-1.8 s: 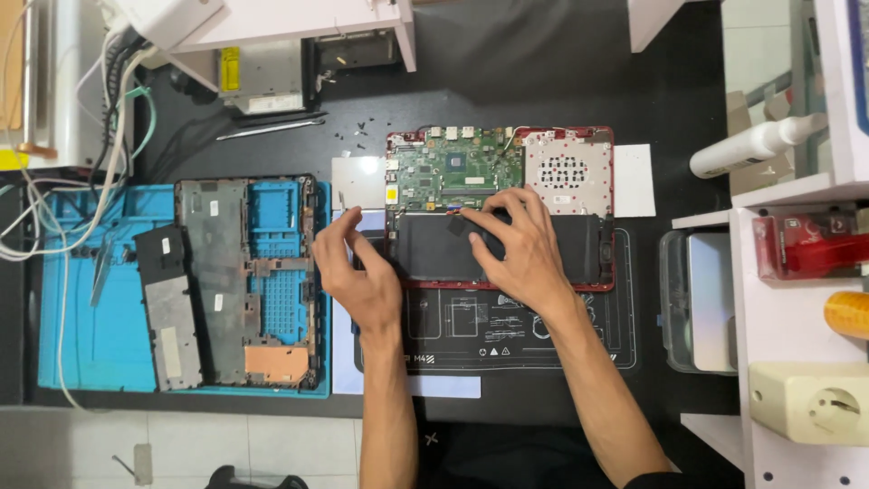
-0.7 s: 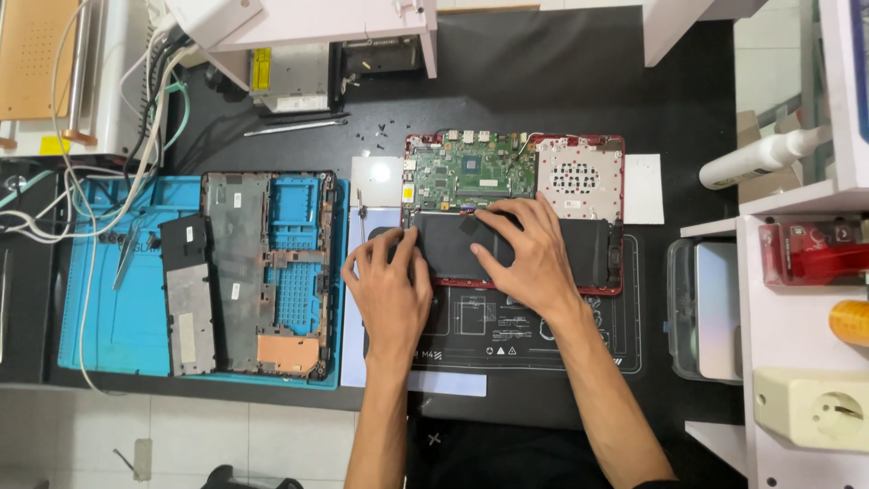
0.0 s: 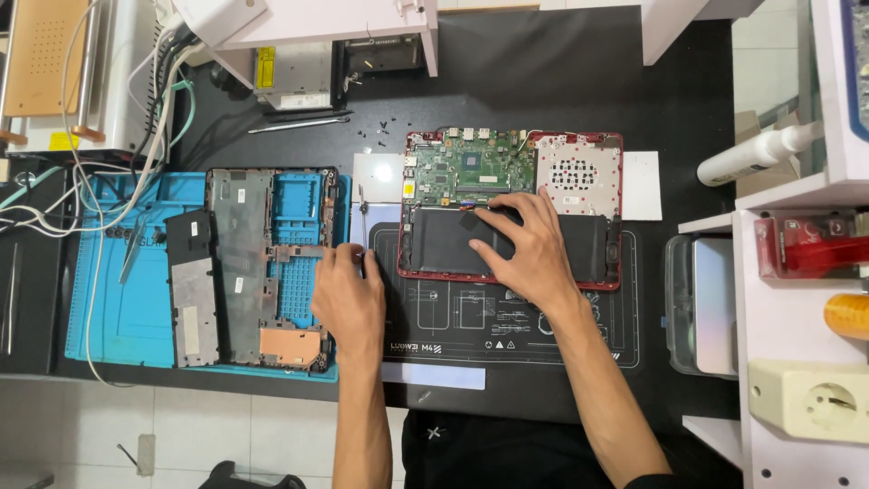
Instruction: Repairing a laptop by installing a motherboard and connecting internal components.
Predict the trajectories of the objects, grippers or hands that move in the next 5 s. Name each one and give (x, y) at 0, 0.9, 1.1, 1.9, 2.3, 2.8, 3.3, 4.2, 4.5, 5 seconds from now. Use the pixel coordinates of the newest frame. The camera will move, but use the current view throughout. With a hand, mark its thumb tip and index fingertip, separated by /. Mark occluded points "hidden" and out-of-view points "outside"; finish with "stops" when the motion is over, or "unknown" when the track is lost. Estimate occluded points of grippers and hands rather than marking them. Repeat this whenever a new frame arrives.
black-handled precision screwdriver: (363, 242) (515, 192) (523, 177) (523, 171) (523, 173) (525, 166) (531, 161) (518, 162) stops
left hand: (366, 249)/(356, 251) (493, 188)/(487, 183) (501, 186)/(492, 181) (503, 180)/(493, 188) (499, 198)/(504, 181) (491, 186)/(483, 177) (495, 177)/(485, 168) (484, 182)/(477, 171) (479, 181)/(482, 163) (479, 179)/(473, 164)
right hand: (476, 246)/(479, 213) (565, 194)/(562, 177) (567, 189)/(562, 175) (560, 196)/(559, 177) (565, 194)/(565, 179) (580, 182)/(579, 173) (571, 188)/(579, 179) (565, 186)/(571, 179) stops

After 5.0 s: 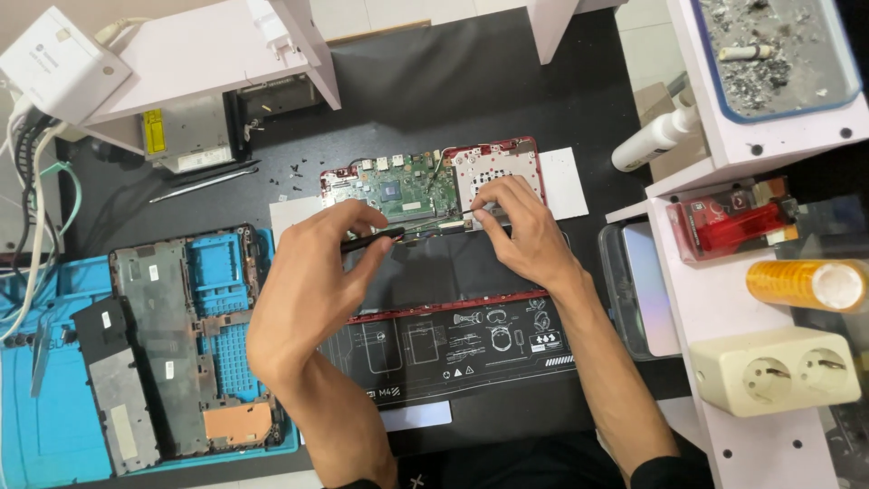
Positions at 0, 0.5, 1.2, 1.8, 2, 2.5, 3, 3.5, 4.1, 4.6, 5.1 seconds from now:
black-handled precision screwdriver: (395, 234) (275, 289) (272, 278) (279, 280) (298, 270) hidden hidden hidden hidden hidden hidden
left hand: (386, 239)/(378, 225) (280, 283)/(268, 281) (271, 271)/(258, 274) (284, 282)/(281, 272) (310, 265)/(289, 263) (297, 270)/(286, 266) (293, 272)/(295, 263) (296, 265)/(291, 262) (300, 267)/(300, 249) (310, 263)/(305, 255) (301, 266)/(293, 262)
right hand: (479, 214)/(481, 207) (424, 276)/(417, 236) (392, 318)/(371, 286) (392, 317)/(371, 286) (391, 319)/(374, 287) stops

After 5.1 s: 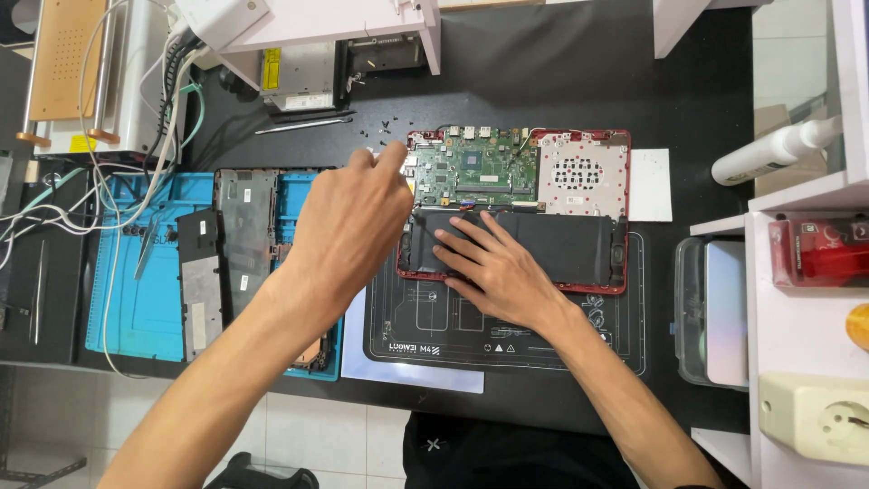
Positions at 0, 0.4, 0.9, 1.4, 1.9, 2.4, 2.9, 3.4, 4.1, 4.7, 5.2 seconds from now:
black-handled precision screwdriver: hidden hidden (396, 159) (472, 166) (478, 170) stops
left hand: (378, 204)/(372, 199) (375, 205)/(373, 193) (382, 159)/(371, 158) (450, 161)/(450, 159) (461, 170)/(459, 161) (460, 174)/(459, 167) (459, 175)/(458, 163) (456, 174)/(453, 163) (461, 176)/(466, 160) stops
right hand: (448, 284)/(438, 252) (448, 285)/(438, 251) (476, 252)/(483, 203) (563, 182)/(567, 160) (559, 182)/(564, 162) (555, 184)/(561, 163) (552, 188)/(556, 168) (549, 190)/(554, 172) stops

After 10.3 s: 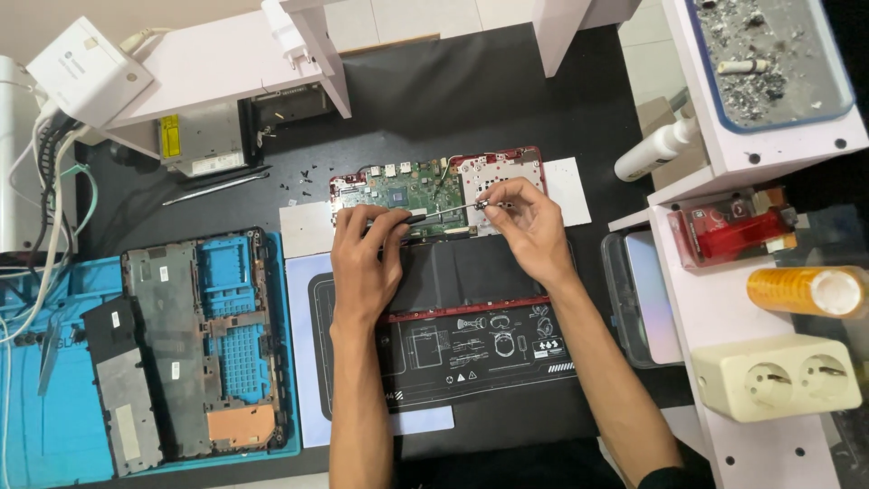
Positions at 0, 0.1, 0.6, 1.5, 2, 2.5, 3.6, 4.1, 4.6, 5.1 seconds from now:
black-handled precision screwdriver: (418, 219) (419, 218) (418, 218) (413, 218) (410, 215) (409, 216) (408, 217) (404, 217) (415, 215) (522, 218)
left hand: (402, 225)/(404, 212) (404, 226)/(405, 212) (405, 227)/(406, 214) (397, 225)/(400, 211) (393, 222)/(395, 209) (393, 221)/(395, 210) (391, 226)/(394, 208) (388, 223)/(389, 215) (401, 216)/(398, 213) (514, 219)/(504, 218)
right hand: (488, 211)/(491, 203) (487, 211)/(491, 202) (487, 209)/(490, 200) (504, 198)/(507, 190) (504, 197)/(506, 185) (504, 198)/(506, 188) (499, 202)/(506, 190) (510, 205)/(511, 172) (574, 187)/(564, 179) (551, 261)/(574, 240)

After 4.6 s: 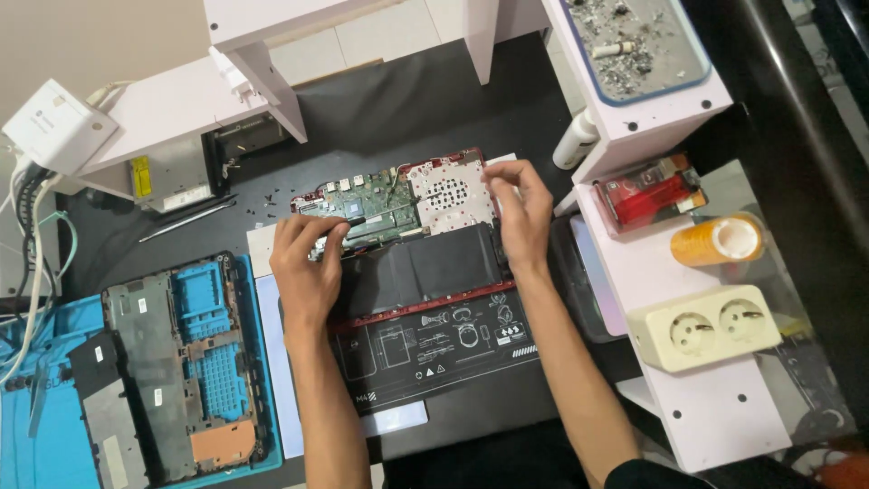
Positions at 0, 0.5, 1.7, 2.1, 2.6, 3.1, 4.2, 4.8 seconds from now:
black-handled precision screwdriver: (354, 223) (439, 212) hidden hidden hidden (473, 217) (394, 285) (391, 299)
left hand: (341, 225)/(338, 222) (432, 214)/(422, 214) (479, 211)/(475, 200) (497, 219)/(486, 213) (489, 205)/(484, 200) (473, 207)/(463, 186) (372, 283)/(363, 281) (372, 305)/(364, 297)
right hand: (500, 182)/(491, 175) (492, 253)/(509, 231) (492, 256)/(508, 226) (491, 255)/(511, 228) (494, 256)/(506, 229) (493, 255)/(503, 230) (470, 281)/(470, 277) (460, 290)/(464, 278)

